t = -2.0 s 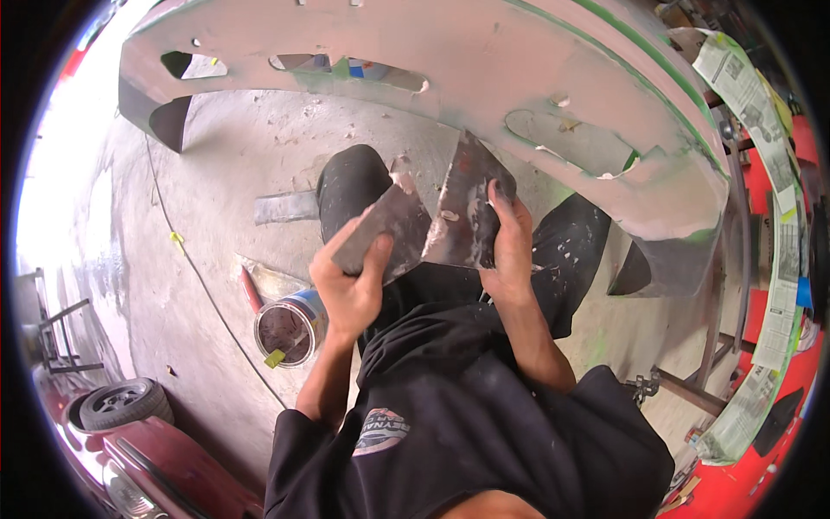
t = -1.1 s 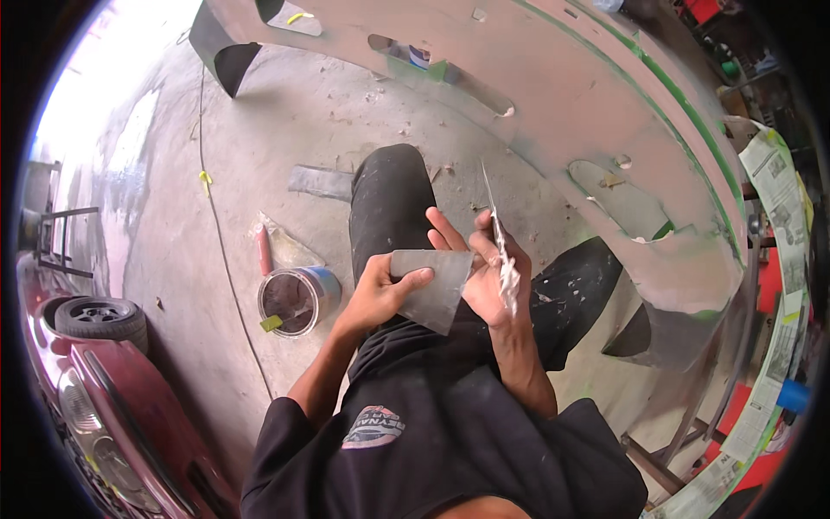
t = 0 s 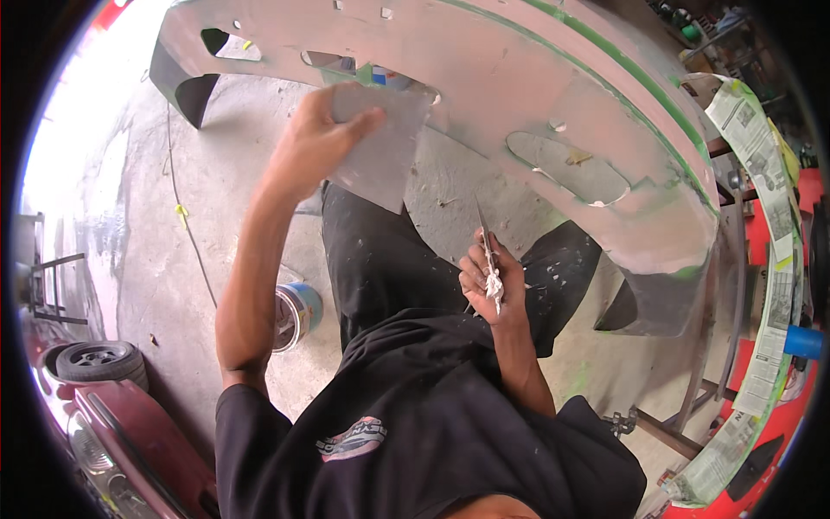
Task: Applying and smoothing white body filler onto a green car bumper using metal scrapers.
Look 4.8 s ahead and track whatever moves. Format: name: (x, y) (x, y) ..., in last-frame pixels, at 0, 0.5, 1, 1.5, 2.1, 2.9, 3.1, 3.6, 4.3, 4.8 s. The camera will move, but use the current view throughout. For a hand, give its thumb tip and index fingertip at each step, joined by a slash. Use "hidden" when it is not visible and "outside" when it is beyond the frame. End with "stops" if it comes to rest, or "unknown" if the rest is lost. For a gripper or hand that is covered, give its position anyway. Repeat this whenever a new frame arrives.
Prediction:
clean grey metal scraper: (380, 145) (394, 146) (380, 139) (389, 139) (322, 96) (322, 85) (328, 80) (322, 76) (296, 94) (328, 79)
dark filler-smeared metal scraper: (490, 262) (503, 264) (515, 271) (513, 269) (508, 260) (518, 261) (522, 263) (527, 263) (522, 260) (515, 259)
left hand: (376, 110)/(372, 104) (388, 121)/(386, 127) (372, 122)/(388, 127) (379, 109)/(378, 114) (316, 62)/(312, 53) (318, 41)/(304, 42) (319, 37)/(308, 40) (323, 30)/(318, 25) (295, 50)/(283, 45) (330, 34)/(307, 33)
right hand: (492, 236)/(477, 234) (507, 236)/(493, 230) (519, 241)/(507, 235) (515, 242)/(502, 236) (514, 236)/(500, 232) (521, 236)/(510, 229) (524, 237)/(513, 230) (532, 238)/(520, 236) (526, 237)/(515, 229) (523, 233)/(516, 246)

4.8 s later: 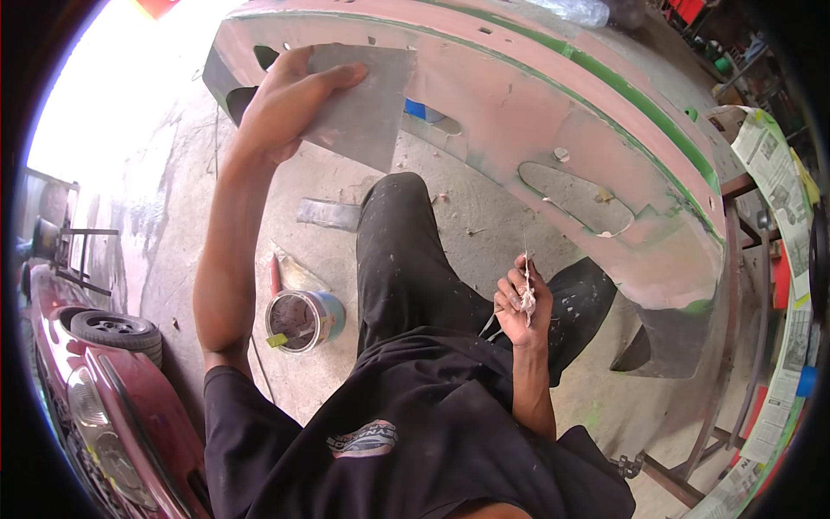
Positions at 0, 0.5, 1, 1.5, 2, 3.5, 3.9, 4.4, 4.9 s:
clean grey metal scraper: (361, 106) (323, 174) (332, 144) (335, 103) (342, 95) (338, 105) (339, 99) (337, 93) (396, 246)
dark filler-smeared metal scraper: (527, 285) (523, 283) (491, 283) (494, 285) (506, 286) (511, 287) (514, 285) (512, 283) (506, 275)
left hand: (362, 68)/(345, 63) (312, 143)/(321, 138) (319, 115)/(325, 113) (329, 68)/(328, 71) (332, 74)/(340, 78) (325, 81)/(322, 89) (322, 77)/(328, 81) (321, 68)/(325, 71) (401, 229)/(403, 215)
right hand: (536, 261)/(528, 273) (528, 260)/(515, 257) (497, 250)/(490, 265) (500, 260)/(485, 257) (510, 260)/(495, 257) (515, 263)/(502, 257) (520, 260)/(507, 260) (517, 260)/(504, 252) (511, 251)/(495, 245)

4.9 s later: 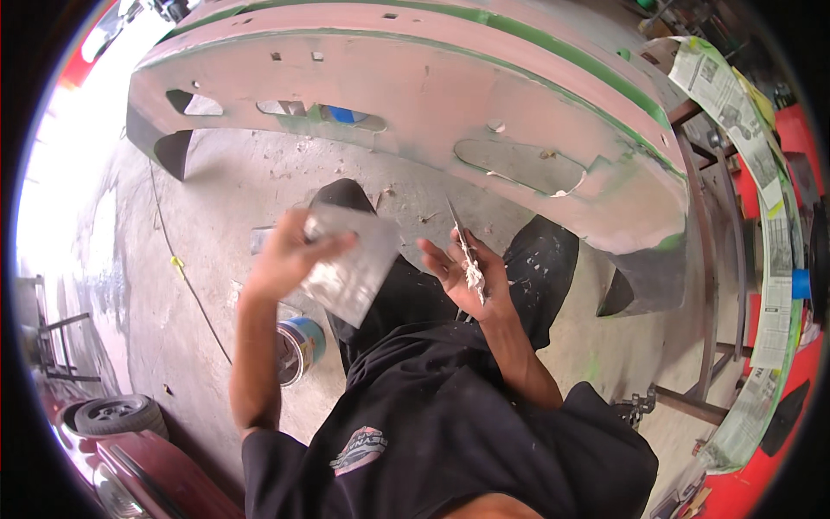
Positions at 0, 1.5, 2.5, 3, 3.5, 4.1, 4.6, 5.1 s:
clean grey metal scraper: (350, 259) (445, 182) (481, 150) (448, 188) (465, 199) (179, 172) (186, 127) (184, 123)
dark filler-smeared metal scraper: (468, 257) (478, 266) (482, 259) (487, 259) (486, 270) (466, 264) stops
left hand: (351, 241)/(350, 226) (445, 154)/(436, 152) (471, 169)/(476, 148) (433, 192)/(433, 171) (456, 198)/(462, 176) (168, 161)/(170, 156) (170, 115)/(177, 118) (173, 118)/(180, 118)
right hand: (468, 231)/(450, 230) (482, 243)/(476, 252) (486, 242)/(481, 253) (498, 241)/(485, 249) (485, 249)/(474, 245) (462, 244)/(448, 243) (457, 246)/(447, 247) (465, 248)/(451, 246)

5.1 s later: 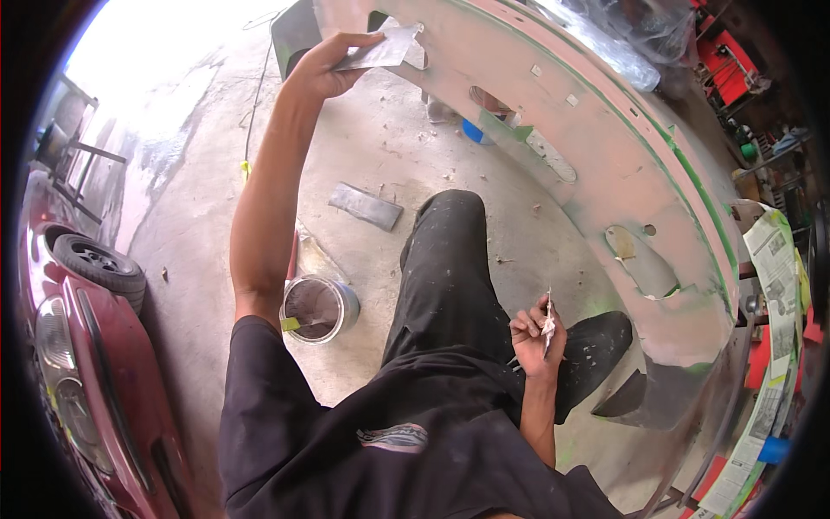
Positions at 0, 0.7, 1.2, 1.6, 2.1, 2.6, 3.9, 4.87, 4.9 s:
clean grey metal scraper: (381, 49) (379, 49) (409, 32) (356, 7) (470, 307) (429, 291) (589, 292) (609, 306) (611, 308)
dark filler-smeared metal scraper: (549, 322) (536, 316) (537, 312) (544, 315) (550, 302) (525, 311) (498, 325) (509, 331) (509, 330)
left hand: (378, 37)/(377, 42) (396, 24)/(382, 8) (402, 41)/(415, 24) (353, 39)/(362, 22) (478, 304)/(468, 296) (435, 279)/(430, 274) (597, 272)/(591, 265) (623, 281)/(612, 277) (624, 281)/(612, 278)
right hand: (554, 305)/(546, 298) (544, 298)/(539, 302) (545, 293)/(540, 297) (551, 299)/(545, 292) (549, 285)/(548, 295) (532, 289)/(520, 285) (528, 300)/(511, 291) (540, 301)/(527, 283) (539, 300)/(526, 281)

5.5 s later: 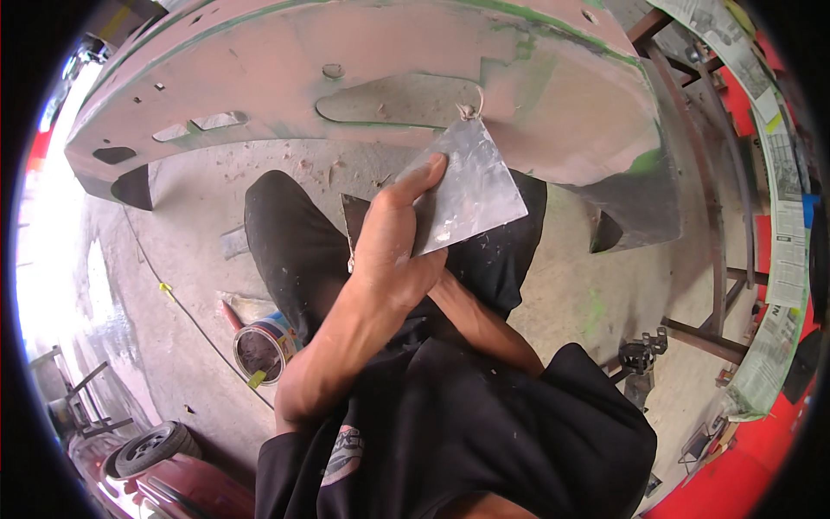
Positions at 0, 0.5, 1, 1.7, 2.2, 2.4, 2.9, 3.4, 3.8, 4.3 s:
clean grey metal scraper: (464, 187) (466, 171) (364, 182) (278, 248) (265, 263) (273, 261) (326, 286) (336, 283) (343, 276) (364, 260)
dark filler-smeared metal scraper: (355, 223) (371, 240) (355, 269) (383, 230) (366, 221) (369, 204) (379, 200) (381, 204) (386, 206) (394, 203)
left hand: (430, 153)/(447, 155) (454, 145)/(473, 150) (379, 186)/(389, 185) (256, 250)/(258, 242) (254, 261)/(256, 246) (268, 267)/(271, 241) (342, 309)/(347, 268) (352, 303)/(354, 261) (354, 302)/(355, 256) (362, 290)/(366, 246)
right hand: (410, 211)/(389, 207) (441, 231)/(416, 228) (397, 230)/(375, 230) (391, 204)/(374, 217) (382, 190)/(377, 216) (391, 181)/(387, 209) (406, 180)/(398, 199) (405, 190)/(395, 212) (405, 193)/(399, 222) (409, 190)/(411, 228)

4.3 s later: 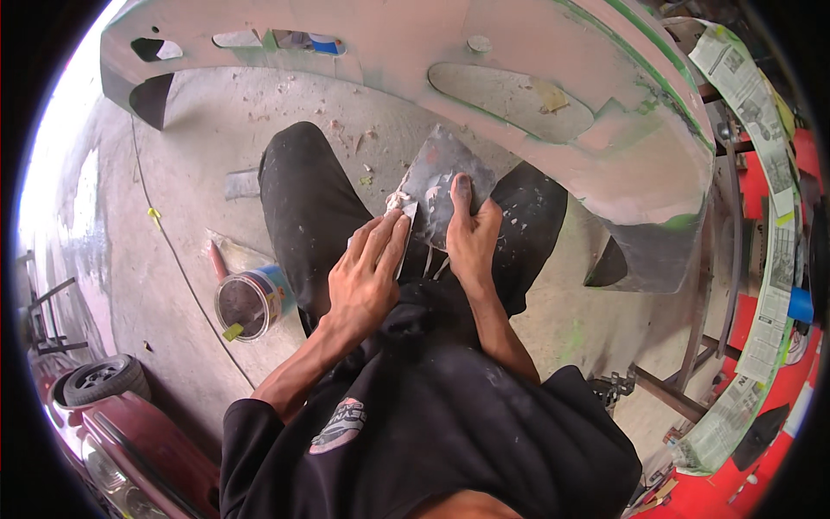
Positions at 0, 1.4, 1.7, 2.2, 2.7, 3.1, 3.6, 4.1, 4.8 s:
clean grey metal scraper: (396, 231) (351, 177) (411, 242) (391, 231) (408, 203) (404, 202) (422, 207) (424, 199) (411, 201)
dark filler-smeared metal scraper: (442, 184) (457, 190) (450, 178) (433, 177) (431, 193) (435, 191) (440, 173) (448, 168) (439, 169)
left hand: (383, 262)/(405, 218) (350, 183)/(361, 158) (417, 261)/(440, 227) (414, 260)/(436, 210) (397, 216)/(407, 164) (394, 205)/(402, 152) (400, 219)/(416, 167) (404, 218)/(414, 162) (392, 217)/(402, 167)
right hand: (462, 176)/(449, 213) (484, 181)/(468, 206) (484, 164)/(467, 188) (461, 178)/(457, 196) (439, 194)/(431, 220) (426, 198)/(429, 222) (452, 182)/(451, 207) (454, 184)/(450, 208) (446, 179)/(445, 206)

